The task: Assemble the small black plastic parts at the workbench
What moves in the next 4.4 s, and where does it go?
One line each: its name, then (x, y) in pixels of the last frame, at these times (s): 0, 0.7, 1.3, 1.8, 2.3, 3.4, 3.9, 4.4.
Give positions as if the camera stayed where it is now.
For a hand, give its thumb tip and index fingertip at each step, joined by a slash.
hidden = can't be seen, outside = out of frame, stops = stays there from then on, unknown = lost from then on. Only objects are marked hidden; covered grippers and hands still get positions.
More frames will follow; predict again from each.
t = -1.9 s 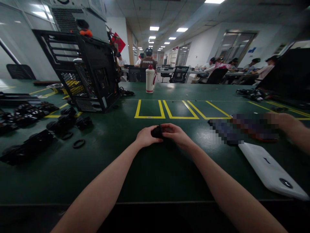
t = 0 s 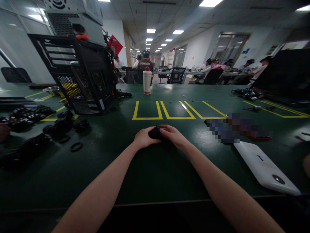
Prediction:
black cylindrical plastic housing: (154, 133) (154, 133) (154, 134) (153, 133) (154, 133) (125, 159) (116, 157) (107, 154)
small black plastic ring: hidden hidden (161, 133) hidden hidden (137, 151) (127, 150) (117, 150)
left hand: (160, 141)/(157, 127) (160, 142)/(156, 127) (159, 142)/(156, 127) (159, 142)/(156, 127) (160, 142)/(156, 127) (128, 167)/(128, 149) unknown
right hand: (160, 131)/(158, 127) (160, 134)/(157, 129) (161, 139)/(160, 129) (161, 138)/(160, 129) (161, 136)/(160, 130) (136, 159)/(134, 144) unknown

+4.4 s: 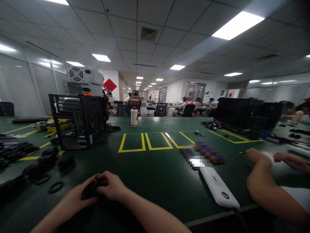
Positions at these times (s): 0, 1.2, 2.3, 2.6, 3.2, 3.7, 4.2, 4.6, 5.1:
black cylindrical plastic housing: (91, 189) (133, 164) stops
right hand: (95, 193)/(96, 179) (138, 162)/(137, 158) (139, 162)/(138, 154) (140, 160)/(138, 156) (140, 161)/(139, 155) (140, 161)/(139, 158) (140, 165)/(138, 156) (139, 165)/(137, 157) (138, 163)/(137, 156)

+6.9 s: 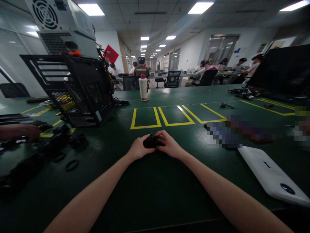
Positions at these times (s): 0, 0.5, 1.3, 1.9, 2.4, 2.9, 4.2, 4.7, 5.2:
black cylindrical plastic housing: (149, 142) (149, 143) (128, 178) (119, 173) (113, 169) (152, 141) stops
small black plastic ring: (155, 141) (159, 141) (137, 174) hidden hidden hidden hidden hidden hidden
left hand: (154, 150)/(151, 134) (154, 150)/(150, 134) (134, 188)/(132, 161) unknown
right hand: (158, 147)/(156, 137) (162, 147)/(160, 137) (138, 192)/(134, 168) unknown

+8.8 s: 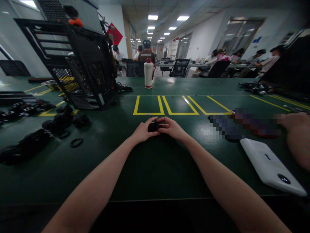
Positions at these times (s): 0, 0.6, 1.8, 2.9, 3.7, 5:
black cylindrical plastic housing: (153, 127) (153, 127) (152, 127) (153, 127) (152, 128) (22, 197)
small black plastic ring: hidden hidden (157, 126) (158, 126) (171, 124) hidden
right hand: (159, 130)/(157, 122) (159, 128)/(158, 123) (158, 130)/(157, 123) (160, 131)/(157, 122) (172, 128)/(170, 121) (16, 216)/(40, 178)

